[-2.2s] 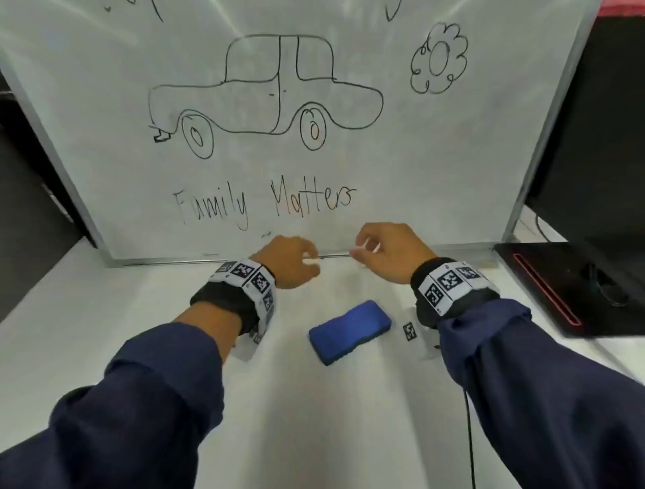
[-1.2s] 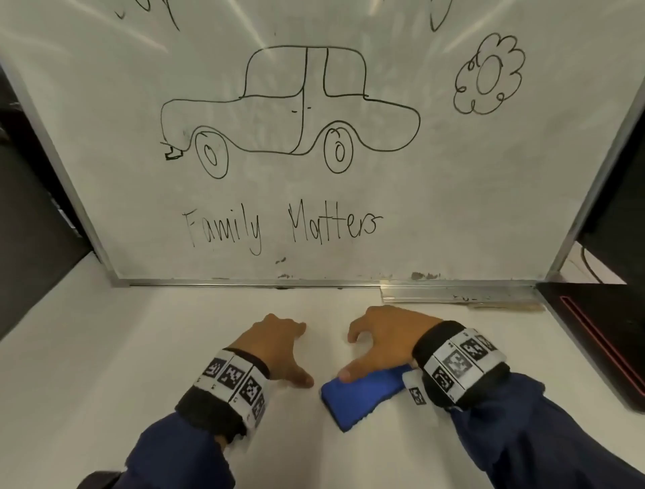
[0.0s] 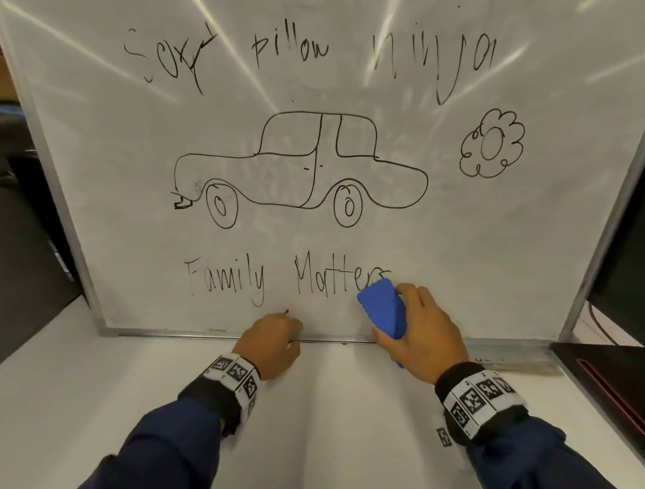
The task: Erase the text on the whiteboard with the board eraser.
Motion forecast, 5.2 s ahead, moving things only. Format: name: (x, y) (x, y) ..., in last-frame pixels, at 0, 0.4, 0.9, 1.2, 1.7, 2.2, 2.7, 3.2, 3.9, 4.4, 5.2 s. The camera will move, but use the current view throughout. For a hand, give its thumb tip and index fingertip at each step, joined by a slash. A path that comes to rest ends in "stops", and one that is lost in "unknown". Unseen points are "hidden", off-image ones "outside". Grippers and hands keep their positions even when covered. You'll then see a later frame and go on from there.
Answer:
blue board eraser: (389, 315) (390, 305) (393, 308) (400, 305) (396, 296) (388, 300) (384, 308) (382, 299) (376, 301) (358, 303) (380, 288)
left hand: (298, 340)/(297, 344) (296, 358)/(305, 340) (314, 374)/(319, 340) (320, 379)/(345, 329) (309, 372)/(331, 328) (303, 373)/(321, 327) (315, 356)/(307, 317) (318, 377)/(308, 323) (317, 378)/(305, 332) stops
right hand: (373, 328)/(394, 291) (386, 324)/(398, 291) (388, 327)/(398, 294) (392, 323)/(408, 293) (378, 301)/(412, 287) (370, 303)/(404, 283) (367, 310)/(399, 289) (363, 300)/(396, 284) (363, 307)/(389, 279) (360, 323)/(367, 290) (388, 298)/(364, 275)

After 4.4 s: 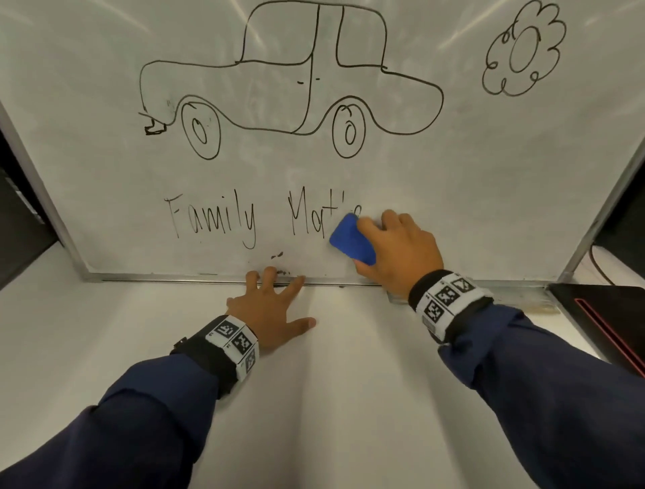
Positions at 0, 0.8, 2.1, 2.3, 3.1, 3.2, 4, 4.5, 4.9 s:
blue board eraser: (358, 243) (383, 226) (357, 224) (347, 208) (339, 225) (345, 229) (336, 232) (325, 213) (322, 209)
left hand: (314, 319)/(301, 275) (315, 320)/(302, 275) (308, 320)/(300, 284) (307, 320)/(306, 281) (262, 276)/(263, 261) (252, 258)/(252, 245) (137, 216)/(107, 202) (146, 214)/(115, 201) (147, 212)/(114, 196)
right hand: (359, 264)/(368, 230) (390, 238)/(365, 213) (365, 238)/(341, 213) (351, 223)/(334, 193) (351, 242)/(329, 212) (357, 245)/(333, 217) (346, 249)/(326, 217) (333, 234)/(317, 198) (331, 226)/(312, 193)

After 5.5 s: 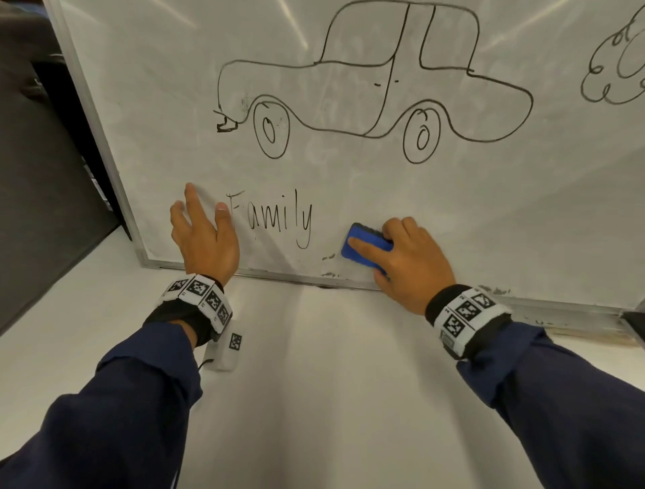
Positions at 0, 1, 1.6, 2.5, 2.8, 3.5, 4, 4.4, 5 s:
blue board eraser: (371, 249) (399, 244) (435, 252) (333, 249) (325, 251) (322, 256) (319, 230) (311, 244) (296, 235)
left hand: (218, 204)/(187, 186) (225, 204)/(194, 184) (216, 203)/(182, 185) (214, 215)/(190, 199) (208, 211)/(182, 193) (214, 214)/(187, 198) stops
right hand: (384, 265)/(363, 236) (409, 263)/(386, 232) (443, 275)/(430, 238) (344, 270)/(323, 238) (336, 274)/(319, 240) (327, 279)/(314, 242) (320, 251)/(315, 216) (308, 264)/(304, 226) (293, 258)/(290, 218)

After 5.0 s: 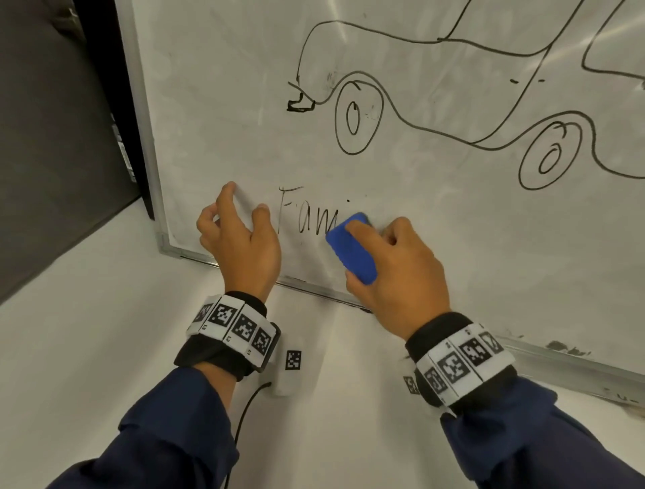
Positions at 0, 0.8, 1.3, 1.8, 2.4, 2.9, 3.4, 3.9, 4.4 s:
blue board eraser: (357, 251) (347, 255) (329, 239) (318, 251) (302, 234) (300, 214) (279, 222) (301, 247) (391, 232)
left hand: (257, 205)/(232, 183) (257, 205)/(232, 181) (256, 207)/(233, 182) (255, 206)/(232, 182) (246, 213)/(232, 180) (234, 200)/(201, 172) (219, 189)/(199, 170) (232, 186)/(213, 163) (288, 195)/(265, 156)
right hand: (348, 277)/(353, 229) (341, 278)/(345, 234) (322, 261)/(327, 214) (314, 269)/(314, 226) (303, 258)/(300, 215) (302, 238)/(300, 196) (290, 248)/(279, 211) (311, 273)/(299, 236) (387, 262)/(388, 218)

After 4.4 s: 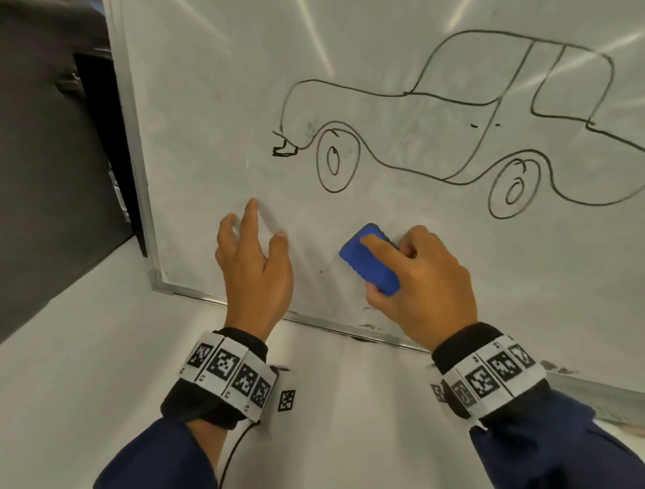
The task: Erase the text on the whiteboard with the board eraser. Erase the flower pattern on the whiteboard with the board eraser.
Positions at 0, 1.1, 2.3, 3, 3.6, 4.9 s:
blue board eraser: (374, 262) (400, 304) (599, 294) outside outside outside
left hand: (273, 231)/(251, 196) (277, 241)/(271, 201) (541, 315)/(542, 272) (584, 288)/(639, 250) (592, 291)/(638, 254) (555, 310)/(619, 253)
right hand: (372, 291)/(370, 249) (407, 333)/(397, 296) (577, 317)/(601, 270) outside outside outside

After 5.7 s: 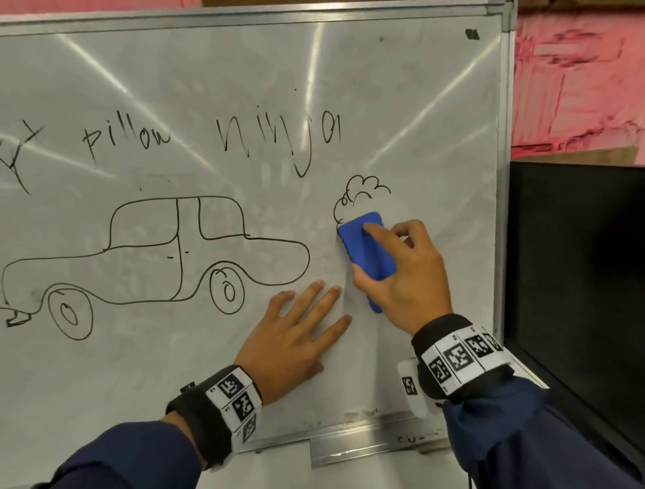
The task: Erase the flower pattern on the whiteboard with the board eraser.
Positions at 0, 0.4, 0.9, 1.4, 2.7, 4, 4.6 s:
blue board eraser: (371, 254) (370, 240) (357, 263) (371, 241) (360, 225) (357, 220) (365, 232)
left hand: (310, 374)/(337, 315) (310, 375)/(336, 315) (308, 377)/(334, 318) (309, 376)/(336, 317) (341, 310)/(332, 309) (304, 242)/(304, 210) (368, 286)/(355, 241)
right hand: (357, 266)/(368, 228) (356, 249)/(370, 211) (342, 276)/(352, 238) (352, 246)/(370, 212) (343, 232)/(359, 195) (340, 225)/(358, 188) (345, 232)/(373, 211)

